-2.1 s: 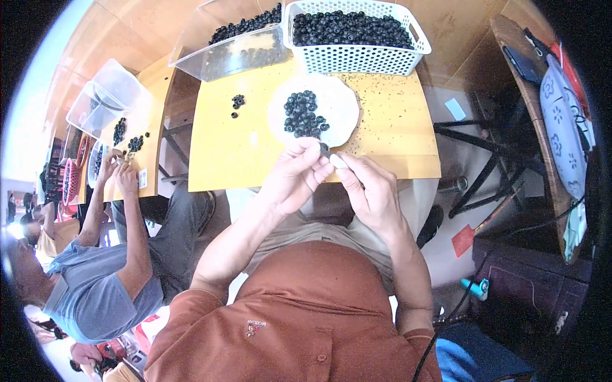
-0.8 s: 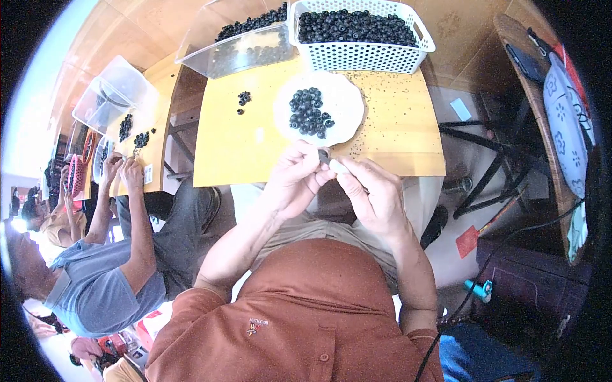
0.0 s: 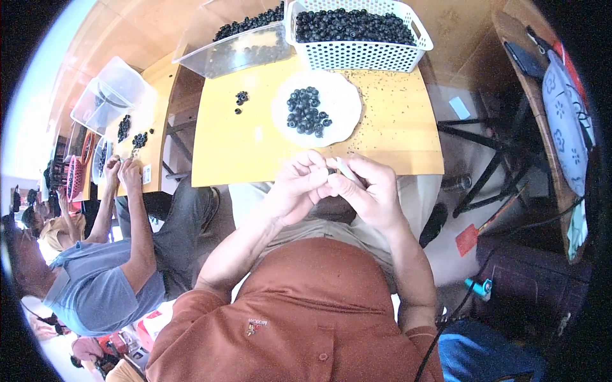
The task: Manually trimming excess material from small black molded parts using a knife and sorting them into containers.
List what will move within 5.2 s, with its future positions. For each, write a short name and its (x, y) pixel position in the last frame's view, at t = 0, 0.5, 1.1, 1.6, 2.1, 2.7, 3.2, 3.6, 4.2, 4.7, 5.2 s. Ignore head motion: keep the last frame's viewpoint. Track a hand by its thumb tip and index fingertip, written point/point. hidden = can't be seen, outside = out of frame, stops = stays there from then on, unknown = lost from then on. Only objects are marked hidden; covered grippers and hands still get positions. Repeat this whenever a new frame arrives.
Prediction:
small white-handled knife: (346, 171) (346, 184) (360, 164) (419, 30) (393, 106) (382, 110) (380, 109) (378, 109) (378, 109) (380, 112) (384, 113)
small black molded part: (331, 172) (337, 187) (349, 165) hidden hidden hidden hidden hidden hidden hidden hidden
left hand: (319, 168)/(322, 163) (325, 184)/(327, 174) (327, 183)/(330, 171) (325, 193)/(326, 187) (314, 180)/(311, 176) (316, 141)/(318, 128) (317, 138)/(316, 132) (316, 140)/(316, 133) (310, 143)/(311, 138) (314, 137)/(312, 132) (308, 144)/(304, 137)
right hand: (334, 178)/(337, 162) (333, 201)/(331, 185) (341, 182)/(344, 167) (406, 31)/(413, 27) (389, 111)/(394, 101) (382, 117)/(385, 106) (382, 117)/(383, 108) (382, 118)/(383, 108) (381, 117)/(382, 108) (384, 119)/(385, 112) (387, 119)/(389, 117)

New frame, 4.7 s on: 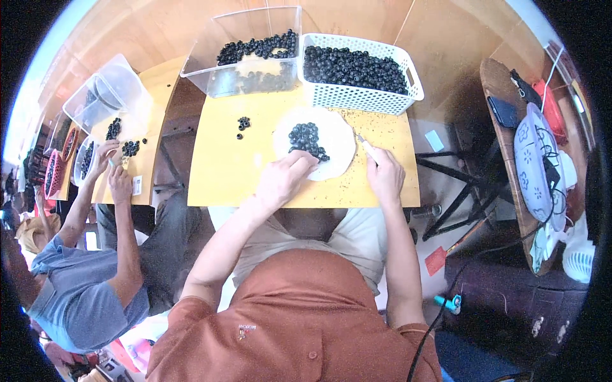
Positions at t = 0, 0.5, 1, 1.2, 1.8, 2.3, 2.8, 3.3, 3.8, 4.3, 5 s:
small white-handled knife: (368, 149) (371, 150) (371, 150) (370, 149) (369, 149) (370, 151) (369, 150) (366, 150) (362, 150) (361, 151) (372, 165)
left hand: (312, 170)/(311, 165) (307, 176)/(304, 169) (299, 172)/(297, 167) (302, 175)/(300, 170) (304, 176)/(301, 169) (304, 177)/(301, 168) (302, 181)/(305, 171) (298, 178)/(301, 170) (292, 170)/(291, 164) (300, 165)/(298, 156) (326, 154)/(327, 141)
right hand: (372, 156)/(372, 149) (374, 156)/(375, 154) (373, 156)/(376, 154) (373, 156)/(376, 153) (373, 156)/(375, 154) (373, 156)/(374, 154) (372, 156)/(373, 154) (369, 156)/(371, 154) (367, 157)/(369, 156) (365, 159)/(367, 155) (345, 171)/(351, 147)

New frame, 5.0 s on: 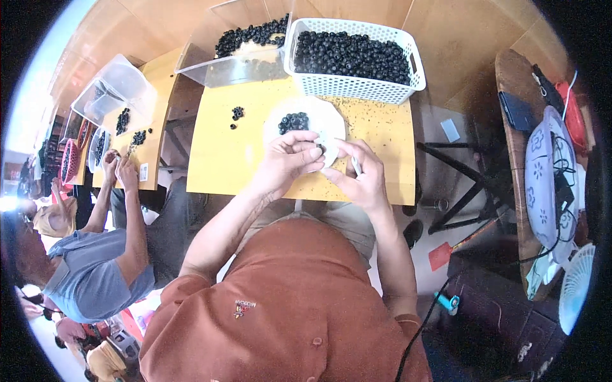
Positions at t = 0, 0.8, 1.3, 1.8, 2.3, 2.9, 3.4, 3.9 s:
small white-handled knife: (356, 163) (345, 177) (351, 173) (340, 182) (326, 192) (322, 195) (341, 178) (321, 200)
small black molded part: (320, 149) (330, 173) (319, 160) (316, 171) (312, 178) (309, 186) (299, 188) (310, 198)
left hand: (311, 149)/(314, 135) (324, 171)/(330, 161) (305, 159)/(314, 153) (302, 172)/(311, 162) (300, 177)/(308, 168) (297, 185)/(303, 181) (291, 187)/(292, 187) (301, 195)/(304, 190)
right hand: (327, 168)/(334, 144) (326, 184)/(327, 162) (338, 177)/(345, 161) (332, 187)/(337, 173) (321, 197)/(325, 185) (323, 202)/(324, 188) (339, 187)/(341, 174) (311, 207)/(314, 192)

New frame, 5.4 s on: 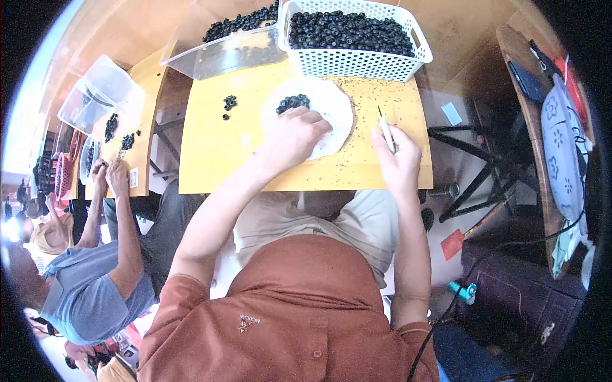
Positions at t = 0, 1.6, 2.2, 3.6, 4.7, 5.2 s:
small white-handled knife: (386, 131) (336, 157) (332, 165) (338, 176) (422, 63) (405, 126)
small black molded part: hidden (308, 137) (313, 148) (322, 177) hidden hidden
left hand: (315, 137)/(327, 130) (297, 137)/(304, 130) (298, 148)/(307, 143) (310, 173)/(317, 160) (311, 137)/(310, 124) (320, 133)/(322, 125)
right hand: (375, 135)/(379, 127) (333, 165)/(336, 151) (330, 171)/(330, 156) (322, 185)/(318, 172) (403, 63)/(407, 58) (386, 122)/(386, 117)

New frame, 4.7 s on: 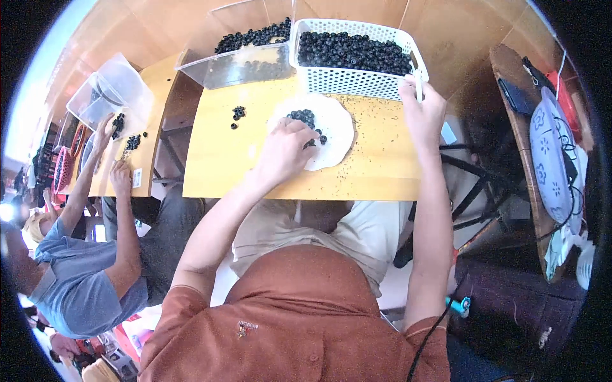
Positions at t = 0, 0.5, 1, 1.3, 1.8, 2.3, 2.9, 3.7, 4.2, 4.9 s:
small white-handled knife: (418, 83) (400, 141) (373, 157) (346, 166) (330, 167) (328, 170) (342, 157) (331, 183) (416, 71) (391, 142)
small black molded part: (323, 139) (327, 142) (319, 145) (314, 143) (316, 152) (316, 159) (311, 175) (320, 180) hidden hidden
left hand: (313, 150)/(314, 137) (321, 147)/(323, 139) (313, 148)/(318, 141) (304, 144)/(313, 140) (303, 152)/(311, 148) (301, 157)/(311, 152) (299, 168)/(310, 165) (309, 175)/(315, 167) (320, 179)/(316, 176) (318, 140)/(319, 130)
right hand: (400, 83)/(404, 79) (383, 137)/(383, 133) (355, 156)/(356, 150) (335, 169)/(337, 157) (328, 174)/(331, 158) (327, 178)/(329, 161) (342, 165)/(344, 154) (319, 189)/(318, 166) (401, 69)/(412, 60) (377, 142)/(382, 136)

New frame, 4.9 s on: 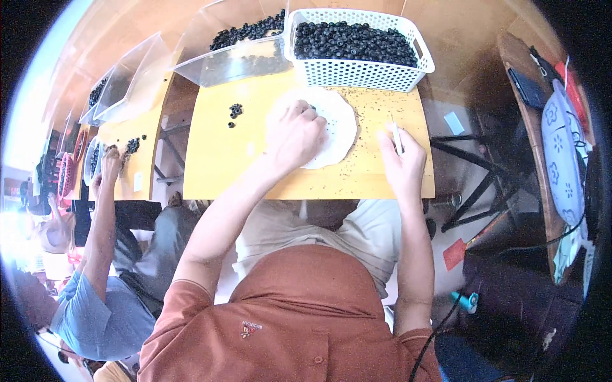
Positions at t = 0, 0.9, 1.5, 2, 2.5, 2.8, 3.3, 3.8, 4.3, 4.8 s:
small white-handled knife: (397, 137) (375, 156) (363, 165) (352, 168) (338, 170) (336, 172) (368, 155) (338, 176) (345, 189) (351, 192)
small black molded part: hidden (323, 141) (320, 146) (320, 150) (321, 157) (321, 160) (319, 179) (317, 169) (330, 190) (331, 193)
left hand: (320, 135)/(320, 124) (323, 149)/(325, 135) (306, 144)/(316, 139) (307, 151)/(315, 142) (305, 154)/(315, 148) (308, 159)/(316, 153) (307, 177)/(316, 171) (304, 168)/(310, 162) (322, 186)/(317, 183) (321, 192)/(319, 185)
right hand: (382, 136)/(388, 129) (361, 155)/(365, 147) (349, 165)/(351, 155) (340, 172)/(345, 159) (337, 176)/(338, 161) (337, 179)/(338, 163) (366, 160)/(364, 149) (337, 185)/(338, 167) (331, 197)/(327, 191) (328, 202)/(327, 190)

